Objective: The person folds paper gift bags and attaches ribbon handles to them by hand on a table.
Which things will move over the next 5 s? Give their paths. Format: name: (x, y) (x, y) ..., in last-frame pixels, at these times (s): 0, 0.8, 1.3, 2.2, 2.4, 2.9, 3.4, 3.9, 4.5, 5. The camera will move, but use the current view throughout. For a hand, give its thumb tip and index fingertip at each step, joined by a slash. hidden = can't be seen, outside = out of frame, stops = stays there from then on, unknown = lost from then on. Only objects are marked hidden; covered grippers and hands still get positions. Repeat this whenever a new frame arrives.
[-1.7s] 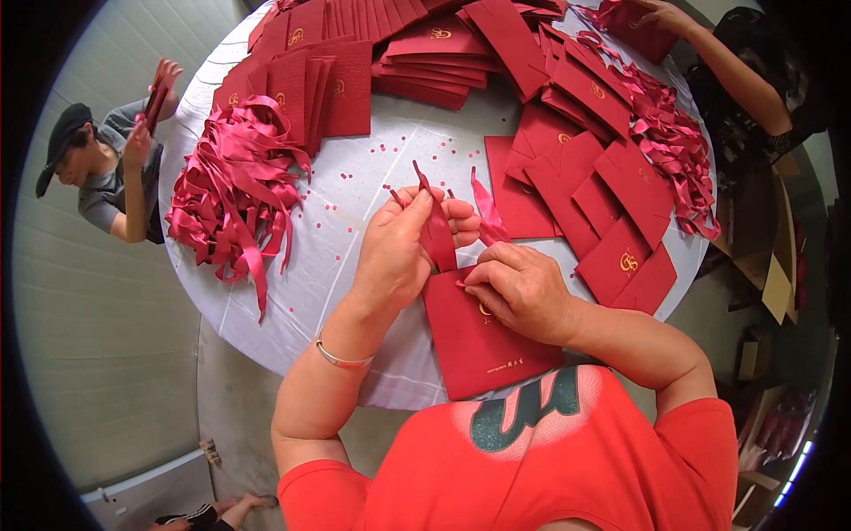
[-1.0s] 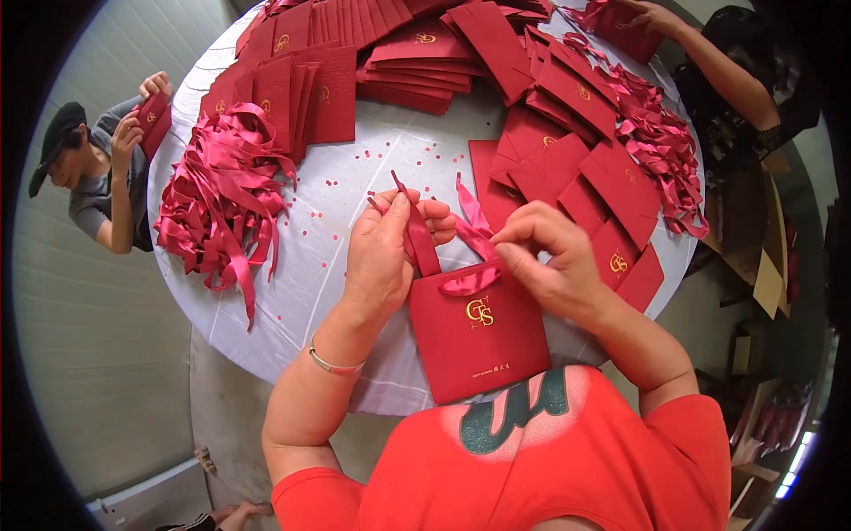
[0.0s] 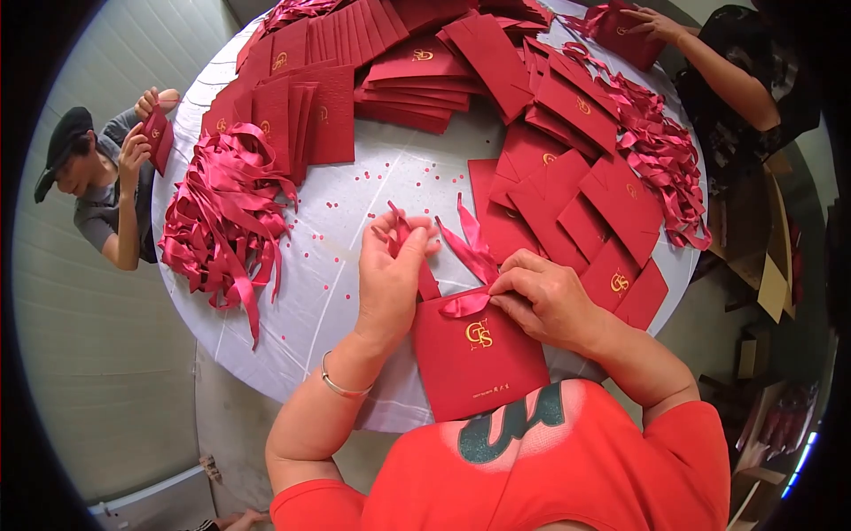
red paper gift bag with pink ribbon handles: (481, 353) (485, 356) (487, 358) (476, 355) (444, 288) (349, 132) stops
flat red paper gift bag with gold logo: (548, 207) (548, 207) (548, 207) (548, 207) (548, 207) (548, 207) (548, 207) (571, 234) (514, 123) (453, 212)
left hand: (415, 227)/(404, 216) (460, 293)/(459, 281) (471, 311)/(463, 296) (460, 312)/(450, 292) (340, 209)/(337, 205) (331, 205)/(315, 196) (347, 215)/(330, 197) (363, 222)/(347, 204) (379, 208)/(385, 194) (381, 228)/(398, 218)
right hand: (499, 301)/(502, 291) (501, 296)/(505, 287) (492, 275)/(492, 262) (490, 306)/(502, 299) (466, 236)/(482, 229) (372, 92)/(380, 90) (525, 151)/(525, 124) (537, 236)/(537, 180) (530, 35)/(546, 43) (495, 133)/(489, 108)

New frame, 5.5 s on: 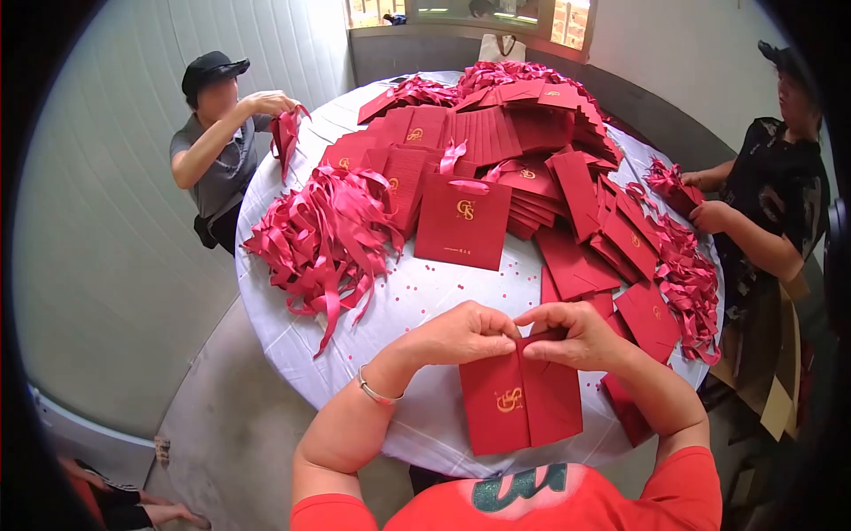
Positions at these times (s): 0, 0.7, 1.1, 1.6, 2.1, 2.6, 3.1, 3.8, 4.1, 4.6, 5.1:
flat red paper gift bag with gold logo: (520, 392) (519, 351) (520, 391) (518, 396) (520, 393) (517, 394) (517, 396) (523, 401) stops
pink satin ribbon: hidden hidden hidden (669, 273) (566, 295) (570, 334) (598, 317) (596, 335) (595, 333) (595, 330) (599, 320)
left hand: (509, 347)/(516, 345) (495, 319)/(483, 311) (501, 350)/(490, 343) (506, 356)/(495, 349) (521, 349)/(522, 344) (520, 335)/(526, 339) (515, 358)/(518, 346) (523, 374)/(532, 370) (518, 376)/(531, 366) (516, 377)/(529, 369) (519, 382)/(539, 370)
right hand: (528, 352)/(520, 326) (556, 328)/(550, 315) (586, 347)/(583, 333) (660, 284)/(668, 283) (578, 305)/(569, 295) (536, 350)/(535, 326) (562, 333)/(552, 327) (554, 382)/(553, 371) (555, 379)/(554, 371) (553, 374)/(554, 367) (552, 365)/(554, 357)

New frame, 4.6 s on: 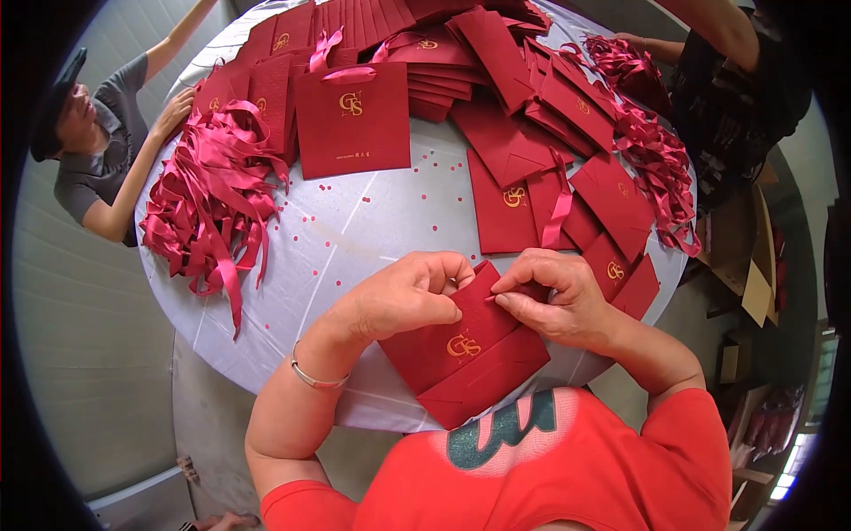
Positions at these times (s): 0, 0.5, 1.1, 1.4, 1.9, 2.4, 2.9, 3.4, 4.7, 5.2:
flat red paper gift bag with gold logo: (467, 349) (473, 352) (473, 348) (472, 348) (471, 352) (468, 355) (491, 365) (496, 365) (506, 364) (511, 365)
pink satin ribbon: (553, 232) (556, 218) (558, 211) (550, 227) (552, 238) (548, 222) (544, 320) (553, 329) (519, 299) (520, 298)
left hand: (455, 312)/(471, 296) (461, 318)/(484, 296) (475, 303)/(479, 296) (474, 301)/(478, 296) (465, 300)/(475, 293) (462, 300)/(472, 286) (481, 315)/(469, 300) (487, 319)/(473, 311) (495, 310)/(487, 303) (502, 314)/(495, 304)
right hand: (504, 300)/(503, 290) (500, 288)/(501, 278) (514, 291)/(516, 279) (503, 303)/(500, 290) (496, 308)/(498, 303) (482, 301)/(485, 292) (488, 288)/(480, 275) (506, 300)/(479, 283) (484, 231)/(485, 228) (471, 254)/(477, 254)

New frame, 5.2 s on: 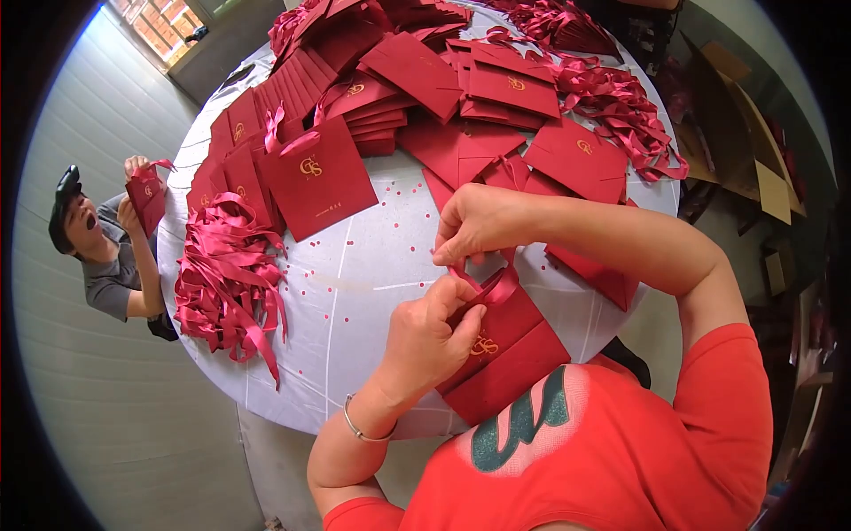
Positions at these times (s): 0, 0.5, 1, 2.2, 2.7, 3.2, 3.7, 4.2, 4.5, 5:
flat red paper gift bag with gold logo: (500, 349) (496, 349) (491, 349) (478, 354) (474, 357) (472, 354) (471, 349) (468, 347) (466, 345) (472, 351)
pink satin ribbon: (499, 285) (492, 284) (491, 282) (490, 289) (474, 291) (473, 285) (476, 281) (479, 280) (466, 277) (462, 287)
left hand: (479, 305)/(467, 298) (472, 302)/(460, 297) (467, 300)/(460, 292) (461, 300)/(457, 291) (459, 302)/(453, 293) (456, 301)/(453, 296) (457, 297)/(452, 291) (460, 293)/(457, 282) (457, 292)/(455, 276) (460, 297)/(460, 282)
right hand: (439, 261)/(447, 259) (437, 234)/(438, 226) (522, 275)/(517, 261) (525, 304)/(514, 265) (489, 281)/(484, 277) (515, 208)/(506, 216) (522, 246)/(521, 248) (501, 320)/(489, 316) (474, 319)/(461, 309) (469, 290)/(459, 280)

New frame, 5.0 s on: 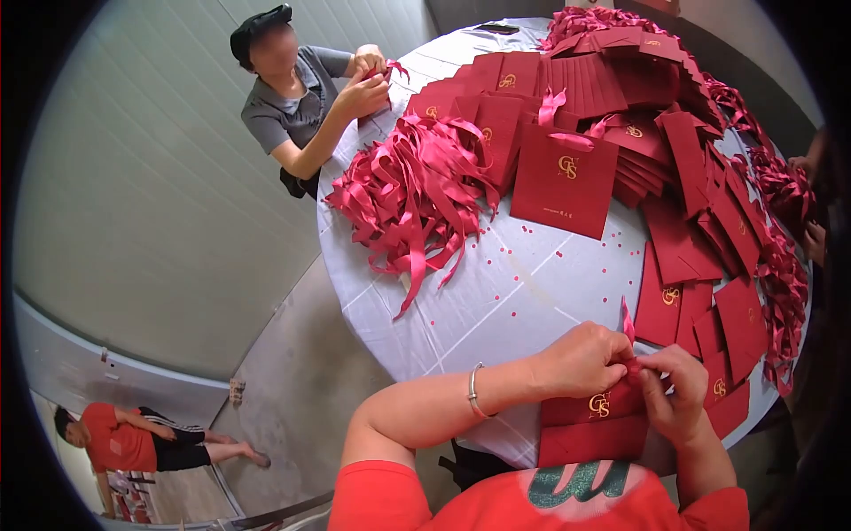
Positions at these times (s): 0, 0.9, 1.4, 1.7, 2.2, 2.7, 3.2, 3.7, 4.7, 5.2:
flat red paper gift bag with gold logo: (594, 416) (593, 416) (594, 417) (592, 418) (594, 428) (590, 436) (589, 434) (589, 434) (599, 442) (600, 433)
pink satin ribbon: (634, 365) (637, 369) (638, 371) (638, 374) (641, 382) (642, 391) (640, 389) (641, 390) (650, 396) (643, 386)
left hand: (622, 370)/(627, 357) (617, 368)/(622, 357) (619, 369)/(625, 358) (621, 375)/(619, 368) (625, 385)/(626, 376) (623, 395)/(631, 385) (622, 390)/(627, 381) (619, 392)/(623, 386) (631, 396)/(633, 390) (631, 388)/(636, 378)
right hand: (643, 372)/(647, 361) (658, 337)/(653, 333) (650, 342)/(652, 337) (641, 343)/(641, 341) (642, 346)/(645, 347) (636, 355)/(644, 350) (638, 353)/(646, 348) (638, 352)/(646, 349) (642, 343)/(650, 340) (649, 335)/(652, 332)

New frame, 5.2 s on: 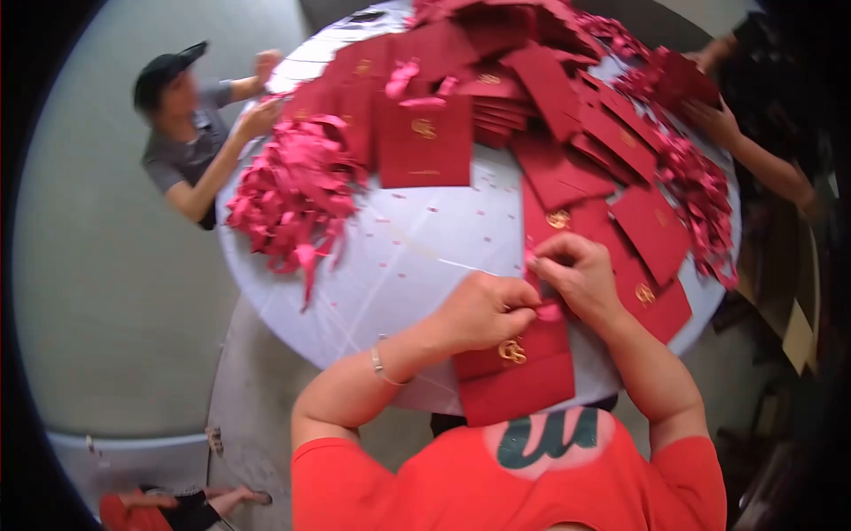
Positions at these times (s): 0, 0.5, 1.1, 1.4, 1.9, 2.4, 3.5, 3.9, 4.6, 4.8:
flat red paper gift bag with gold logo: (515, 365) (509, 365) (515, 369) (531, 353) (530, 357) (520, 361) (527, 365) (536, 373) (548, 373) (546, 373)
pink satin ribbon: (547, 309) (547, 309) (532, 293) (543, 290) (525, 279) (525, 287) (524, 332) (551, 336) (559, 350) (557, 350)
left hand: (531, 313)/(534, 303) (503, 307)/(504, 297) (490, 320)/(503, 315) (483, 313)/(493, 313) (475, 313)/(493, 320) (469, 319)/(483, 328) (484, 328)/(498, 309) (501, 342)/(506, 341) (501, 357)/(505, 354) (500, 351)/(501, 348)
right hand: (535, 260)/(538, 256) (560, 247)/(551, 234) (543, 306)/(545, 299) (549, 274)/(547, 269) (518, 315)/(522, 307) (508, 331)/(512, 321) (518, 290)/(511, 289) (514, 308)/(506, 299) (510, 349)/(489, 334) (501, 339)/(485, 316)

